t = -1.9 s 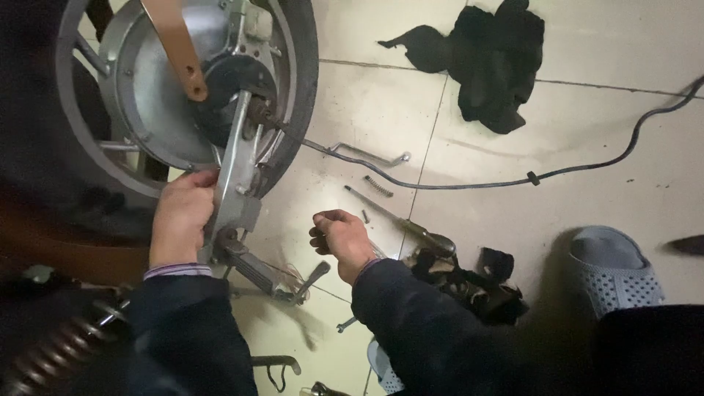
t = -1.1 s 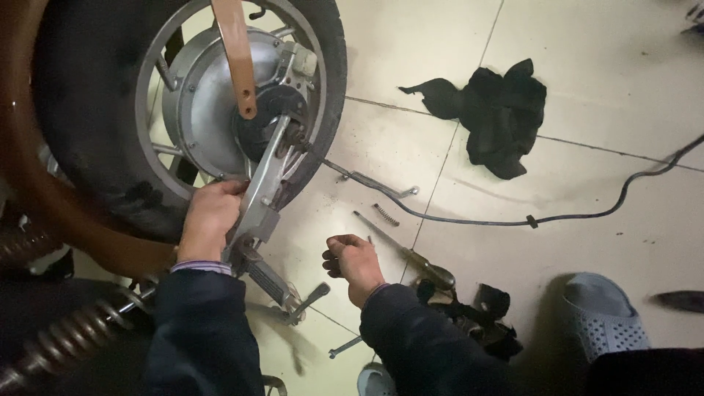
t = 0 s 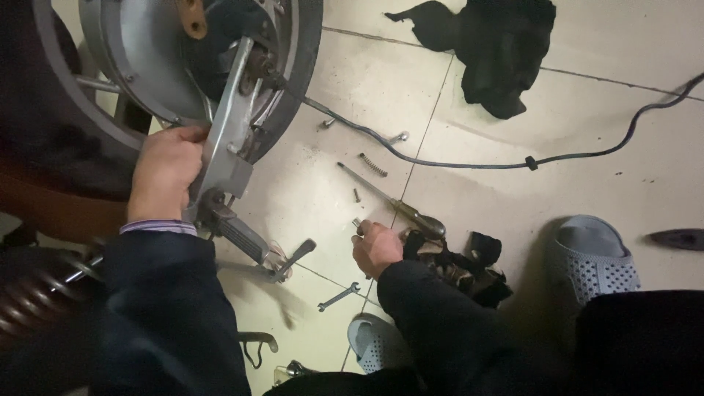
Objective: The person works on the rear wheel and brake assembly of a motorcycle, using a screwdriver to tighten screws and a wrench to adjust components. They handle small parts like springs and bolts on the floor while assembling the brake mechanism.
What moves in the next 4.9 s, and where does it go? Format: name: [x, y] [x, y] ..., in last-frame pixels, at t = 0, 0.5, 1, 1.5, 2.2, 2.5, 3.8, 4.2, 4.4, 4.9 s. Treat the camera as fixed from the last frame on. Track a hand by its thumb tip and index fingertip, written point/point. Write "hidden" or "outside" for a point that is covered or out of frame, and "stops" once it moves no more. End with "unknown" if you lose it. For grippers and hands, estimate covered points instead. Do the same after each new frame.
long screwdriver with olive handle: [396, 205] [396, 205] [396, 205] [396, 198] [346, 197] [329, 218] [310, 220] [310, 217] [335, 217] [428, 202]
left hand: [204, 142]/[214, 128] [207, 142]/[219, 129] [201, 144]/[216, 129] [208, 139]/[219, 131] [198, 148]/[218, 132] [207, 144]/[221, 122] [208, 147]/[215, 131] [202, 147]/[216, 130] [201, 149]/[214, 138] [195, 156]/[212, 141]
right hand: [358, 239]/[359, 234] [356, 237]/[363, 235] [353, 236]/[358, 235] [377, 202]/[382, 198] [347, 209]/[347, 202] [336, 232]/[331, 222] [309, 226]/[304, 239] [311, 221]/[306, 233] [336, 225]/[332, 235] [427, 213]/[437, 203]

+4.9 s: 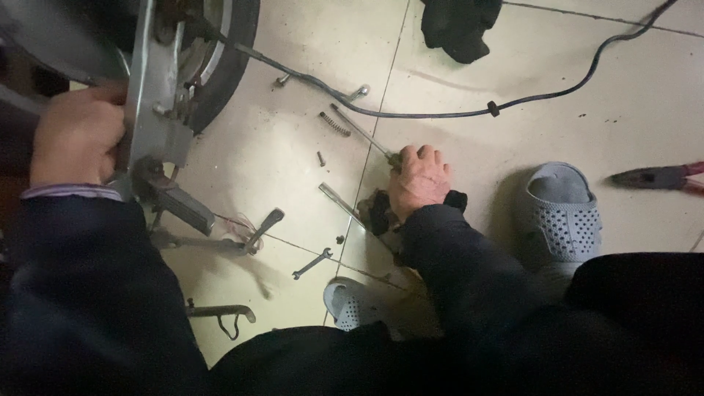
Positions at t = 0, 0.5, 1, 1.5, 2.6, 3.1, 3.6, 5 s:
long screwdriver with olive handle: [393, 160] [395, 156] [387, 159] [378, 152] [280, 174] [278, 174] [279, 169] [278, 163]
left hand: [124, 122]/[144, 105] [110, 118]/[141, 99] [118, 114]/[131, 116] [133, 115]/[143, 111] [140, 105]/[150, 102] [135, 112]/[144, 107] [140, 109]/[148, 96] [137, 107]/[147, 88]
right hand: [393, 172]/[403, 160] [348, 191]/[362, 187] [350, 179]/[360, 170] [379, 153]/[387, 156] [287, 179]/[280, 181] [287, 182]/[277, 182] [289, 172]/[278, 186] [283, 178]/[293, 177]

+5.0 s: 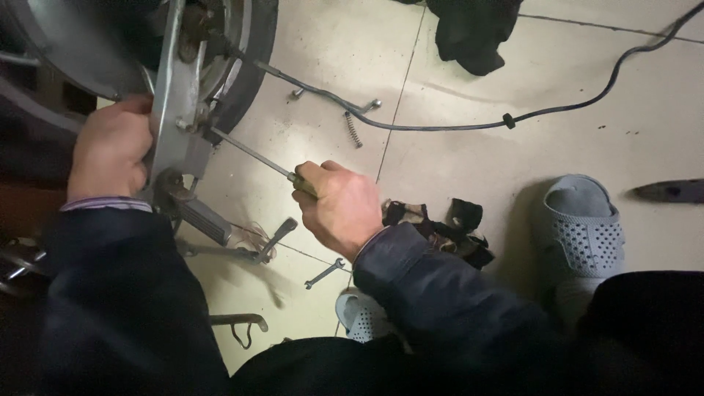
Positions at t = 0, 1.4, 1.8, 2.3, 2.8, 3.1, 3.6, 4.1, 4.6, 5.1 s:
long screwdriver with olive handle: [295, 179] [298, 178] [301, 168] [396, 159] [408, 157] stops
left hand: [161, 124]/[171, 106] [135, 151]/[146, 129] [151, 116]/[162, 106] [167, 120]/[167, 100] [137, 102]/[150, 107] [137, 119]/[134, 119] [184, 167]/[186, 171] [158, 97]/[168, 127] [130, 79]/[155, 110] [139, 76]/[175, 127]
right hand: [299, 193]/[309, 191] [296, 194]/[299, 185] [309, 185]/[315, 175] [396, 159]/[401, 159] [323, 172]/[332, 159] [234, 175]/[233, 171] [190, 193]/[189, 179] [374, 178]/[372, 168] [293, 165]/[295, 157] [201, 108]/[218, 103]

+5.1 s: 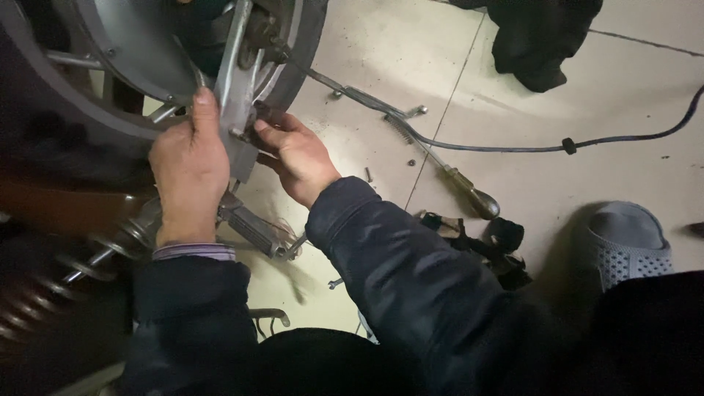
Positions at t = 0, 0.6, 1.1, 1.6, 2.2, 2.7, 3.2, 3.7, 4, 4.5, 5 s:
left hand: [197, 87]/[221, 134] [199, 86]/[221, 126] [196, 89]/[212, 117] [200, 80]/[214, 119] [203, 76]/[209, 120] [201, 72]/[206, 113] [205, 72]/[214, 118] [203, 74]/[215, 118] stops
right hand: [251, 118]/[263, 109] [247, 120]/[255, 111] [249, 120]/[255, 136] [248, 125]/[257, 123] [251, 123]/[258, 126] [257, 129]/[264, 131] stops

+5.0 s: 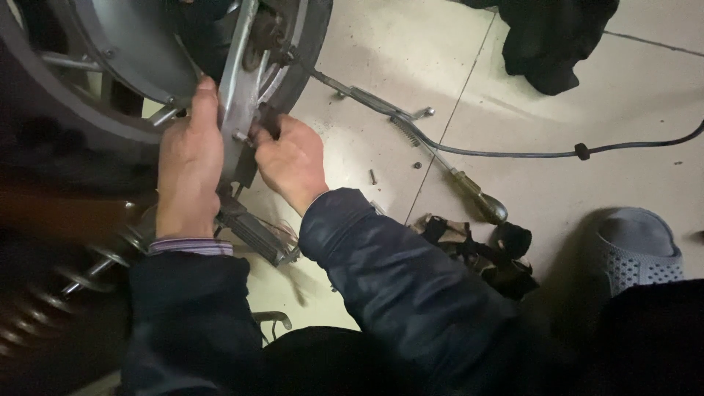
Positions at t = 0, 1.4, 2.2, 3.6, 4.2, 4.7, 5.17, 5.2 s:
left hand: [207, 82]/[220, 121] [202, 80]/[232, 132] [197, 74]/[226, 116] [201, 75]/[211, 120] [194, 87]/[213, 124] [205, 105]/[210, 125] [218, 119]/[223, 118] [217, 122]/[223, 119]
right hand: [264, 128]/[264, 134] [264, 131]/[273, 125] [260, 131]/[266, 132] [258, 122]/[275, 107] [258, 103]/[260, 102] [266, 110]/[259, 110] [256, 105]/[259, 103] [257, 105]/[259, 103]

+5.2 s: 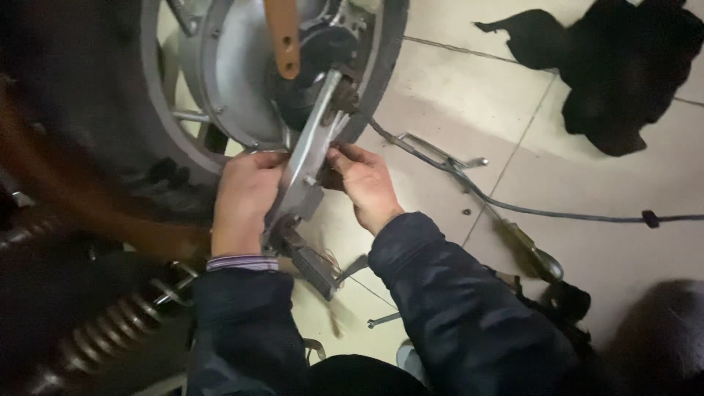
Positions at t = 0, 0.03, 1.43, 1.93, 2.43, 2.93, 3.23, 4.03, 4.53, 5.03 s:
left hand: [292, 162]/[295, 160] [291, 165]/[294, 160] [296, 162]/[296, 151] [295, 162]/[297, 153] [281, 161]/[283, 156] [301, 146]/[297, 195] [302, 143]/[298, 170] [300, 156]/[302, 170] [295, 148]/[294, 190] [300, 148]/[297, 187]
right hand: [324, 150]/[325, 147] [325, 151]/[325, 147] [325, 148]/[330, 143] [322, 145]/[326, 140] [324, 149]/[326, 138] [327, 148]/[323, 141] [325, 144]/[326, 141] [336, 184]/[336, 182] [427, 231]/[436, 231] [411, 215]/[411, 224]

